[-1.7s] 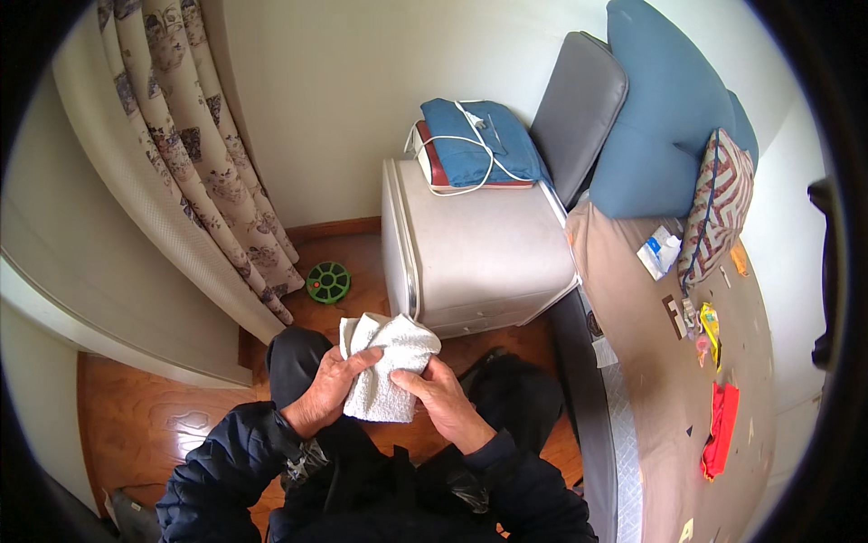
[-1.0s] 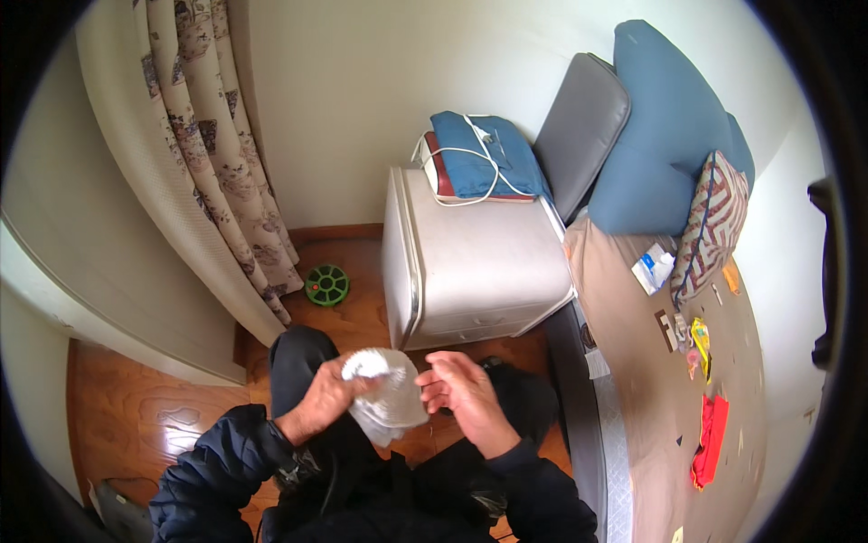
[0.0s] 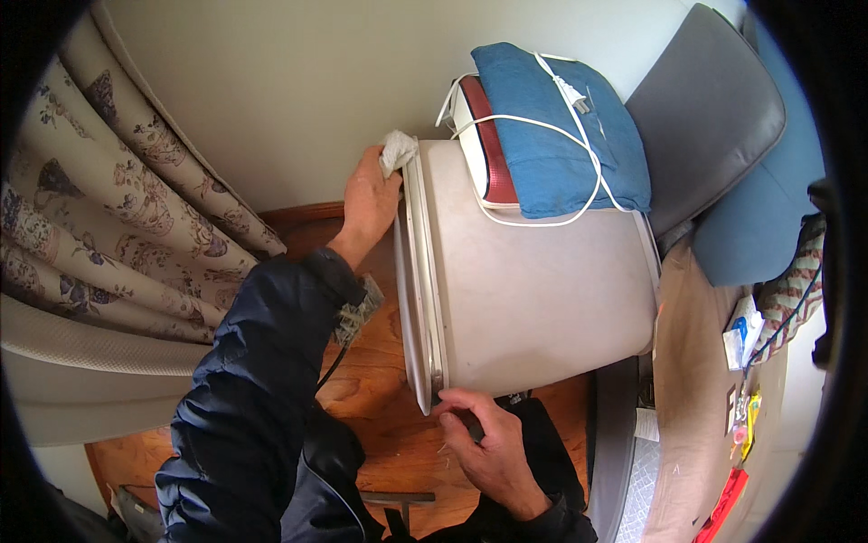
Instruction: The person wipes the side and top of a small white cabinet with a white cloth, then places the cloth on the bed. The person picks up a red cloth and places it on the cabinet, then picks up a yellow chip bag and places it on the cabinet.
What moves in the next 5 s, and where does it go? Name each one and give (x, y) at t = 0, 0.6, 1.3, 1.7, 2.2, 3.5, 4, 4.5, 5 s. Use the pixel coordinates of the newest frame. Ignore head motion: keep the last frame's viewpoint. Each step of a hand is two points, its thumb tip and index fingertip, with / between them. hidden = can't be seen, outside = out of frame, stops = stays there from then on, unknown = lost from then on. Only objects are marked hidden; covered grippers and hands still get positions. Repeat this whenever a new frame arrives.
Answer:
white cloth: (397, 152) (380, 392) (417, 197) (427, 461) (336, 234) (395, 416) (409, 302) (373, 210) (394, 315)
left hand: (394, 174)/(385, 154) (367, 353)/(363, 335) (384, 248)/(422, 220) (392, 475)/(419, 456) (332, 232)/(333, 210) (392, 392)/(393, 371) (409, 352)/(408, 316) (370, 227)/(365, 206) (398, 341)/(399, 328)
right hand: (443, 420)/(445, 393) (455, 427)/(458, 405) (495, 398)/(501, 382) (496, 394)/(503, 382) (467, 405)/(477, 383) (456, 397)/(458, 383) (455, 393)/(455, 377) (461, 430)/(458, 403) (440, 439)/(439, 412)

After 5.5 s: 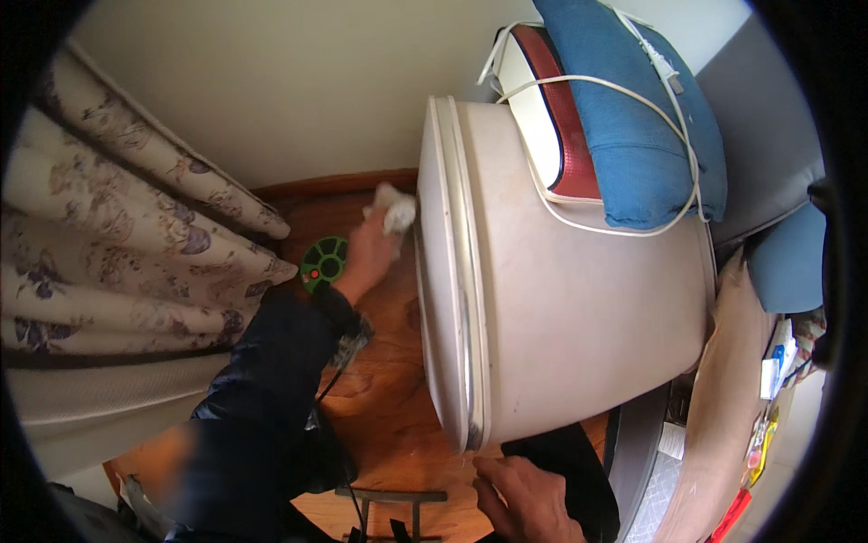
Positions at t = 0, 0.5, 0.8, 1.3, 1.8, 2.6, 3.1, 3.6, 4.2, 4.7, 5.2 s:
white cloth: (396, 212) (401, 211) (403, 270) (412, 401) (423, 110) (392, 318) (401, 201) (402, 397) (431, 457) (398, 177) (404, 291)
left hand: (393, 237)/(392, 215) (406, 225)/(410, 207) (406, 290)/(410, 274) (404, 383)/(406, 364) (413, 134)/(409, 104) (371, 295)/(369, 270) (408, 236)/(407, 218) (394, 386)/(397, 368) (411, 452)/(420, 430) (401, 209)/(399, 185) (410, 301)/(418, 297)
right hand: (483, 483)/(481, 460) (499, 485)/(498, 459) (484, 490)/(478, 466) (474, 484)/(475, 463) (484, 474)/(484, 460) (485, 478)/(487, 460) (472, 488)/(471, 463) (473, 488)/(475, 466) (473, 479)/(475, 455) (483, 496)/(481, 472) (468, 504)/(462, 480)

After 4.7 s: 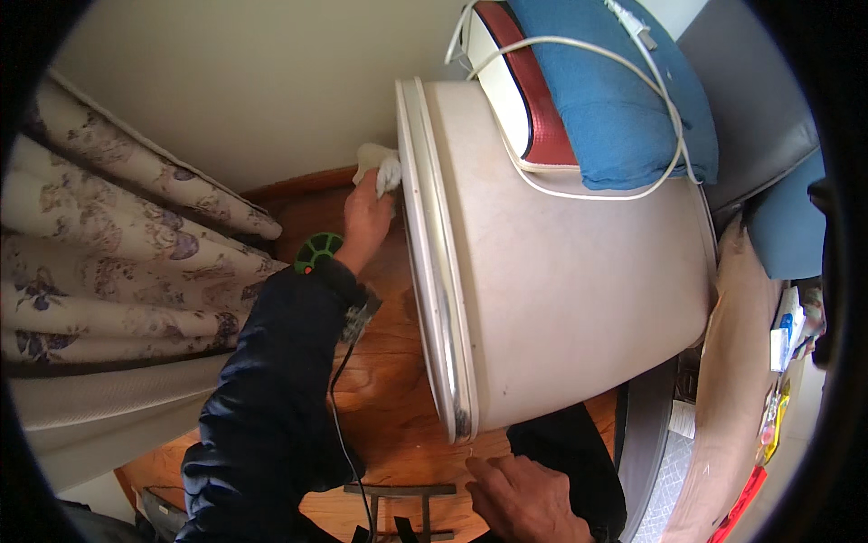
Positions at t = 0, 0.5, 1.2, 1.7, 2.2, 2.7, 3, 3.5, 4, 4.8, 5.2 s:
white cloth: (381, 167) (398, 281) (416, 484) (474, 489) (418, 122) (470, 456) (546, 467) (516, 308) (634, 203) (674, 199) (685, 252)
left hand: (387, 198)/(384, 175) (405, 291)/(414, 287) (408, 495)/(426, 464) (299, 406)/(305, 377) (289, 388)/(303, 384) (302, 396)/(312, 394) (310, 387)/(320, 387) (311, 384)/(323, 379) (321, 387)/(331, 381) (332, 390)/(343, 386) (328, 388)/(340, 384)
right hand: (483, 485)/(478, 461) (469, 494)/(459, 470) (437, 506)/(437, 452) (512, 502)/(515, 428) (472, 137)/(456, 104) (519, 456)/(513, 426) (570, 477)/(578, 436) (533, 294)/(549, 264) (638, 247)/(641, 215) (685, 235)/(691, 201) (690, 290)/(696, 268)

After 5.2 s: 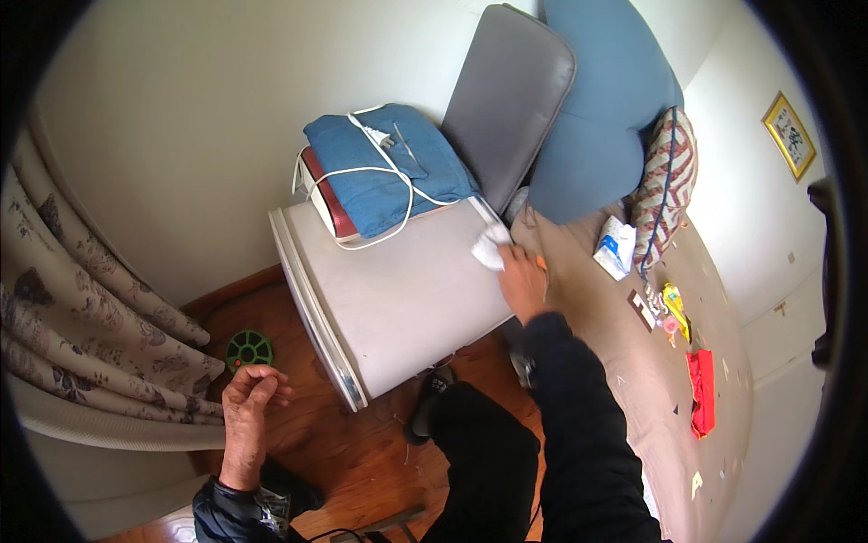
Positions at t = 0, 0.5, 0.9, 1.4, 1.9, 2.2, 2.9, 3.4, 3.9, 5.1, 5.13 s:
white cloth: (491, 247) (549, 318) (448, 298) (421, 429) (344, 439) (404, 436) (499, 331) (371, 432) (496, 332) (475, 346) (466, 351)
left hand: (270, 379)/(276, 377) (263, 383)/(268, 382) (261, 377)/(266, 374) (266, 385)/(272, 382) (341, 440)/(338, 394) (325, 414)/(324, 390) (315, 393)/(316, 384) (309, 395)/(311, 385) stops
right hand: (508, 270)/(504, 253) (557, 319)/(563, 304) (445, 302)/(452, 276) (413, 427)/(419, 406) (342, 439)/(343, 410) (418, 422)/(418, 387) (499, 321)/(517, 307) (384, 428)/(386, 400) (501, 326)/(511, 316) (466, 351)/(473, 339) (458, 355)/(466, 343)

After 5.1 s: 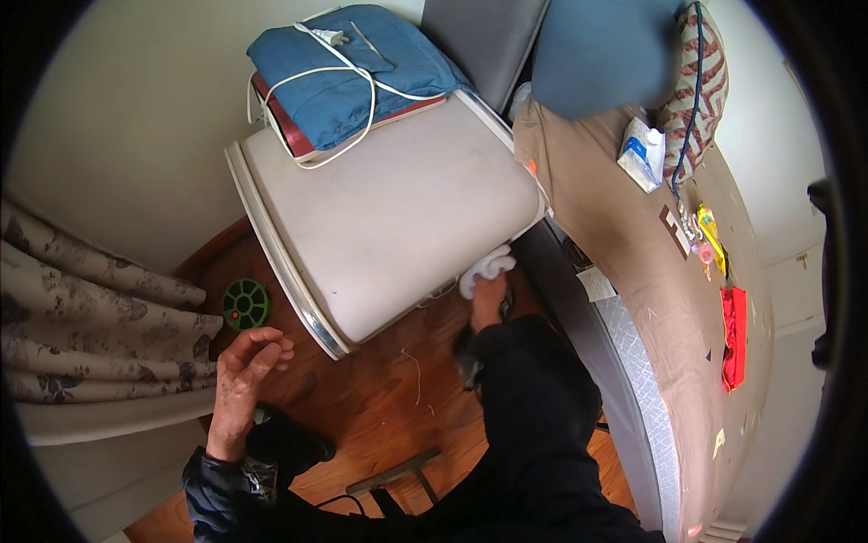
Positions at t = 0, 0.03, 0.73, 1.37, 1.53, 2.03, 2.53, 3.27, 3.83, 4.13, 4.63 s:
white cloth: (486, 269) (476, 275) (488, 283) (356, 375) (426, 333) (480, 291) (347, 372) (229, 200) (251, 157) (309, 256) (432, 389)
left hand: (275, 348)/(280, 338) (275, 348)/(280, 337) (277, 351)/(282, 341) (275, 353)/(279, 342) (277, 356)/(281, 346) (274, 356)/(277, 349) (264, 358)/(269, 347) (238, 350)/(246, 343) (240, 344)/(248, 337) (241, 331)/(249, 326) (255, 332)/(262, 328)
right hand: (476, 274)/(484, 261) (467, 279)/(476, 266) (486, 286)/(492, 275) (378, 367)/(375, 359) (427, 337)/(429, 329) (466, 293)/(469, 284) (366, 370)/(357, 370) (254, 209)/(245, 166) (275, 151)/(274, 136) (358, 266)/(337, 239) (446, 376)/(417, 360)

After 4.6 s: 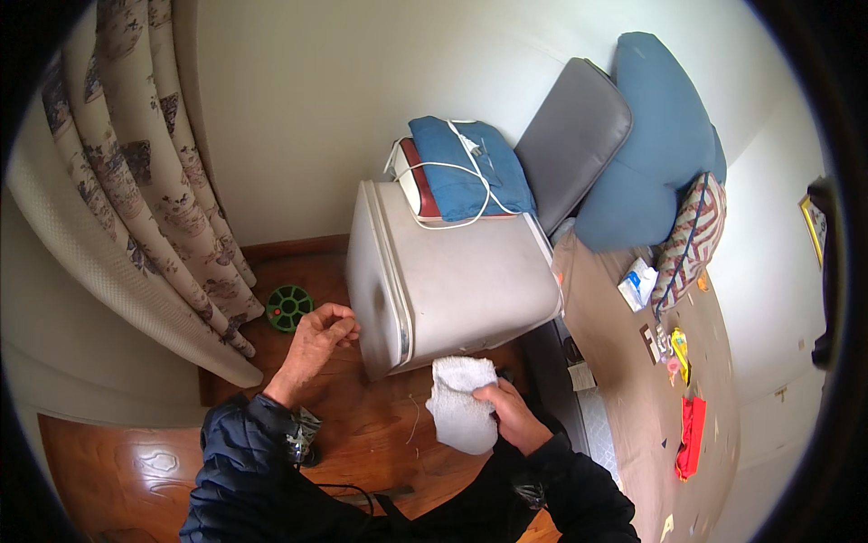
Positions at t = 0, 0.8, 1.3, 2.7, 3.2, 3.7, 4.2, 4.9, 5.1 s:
white cloth: (462, 402) (379, 284) (373, 184) (387, 241) (439, 401) (377, 182) (400, 262) (413, 250) (366, 169)
left hand: (350, 318)/(353, 319) (332, 307)/(333, 303) (317, 301)/(322, 302) (316, 291)/(321, 292) (319, 298)/(323, 300) (316, 295)/(321, 297) (316, 294)/(322, 293) (326, 297)/(332, 299) (321, 295)/(328, 297)
right hand: (477, 392)/(456, 380) (394, 278)/(391, 254) (392, 203)/(383, 184) (406, 277)/(389, 259) (462, 393)/(454, 382) (392, 192)/(383, 175) (417, 291)/(409, 268) (433, 255)/(428, 237) (389, 185)/(374, 166)

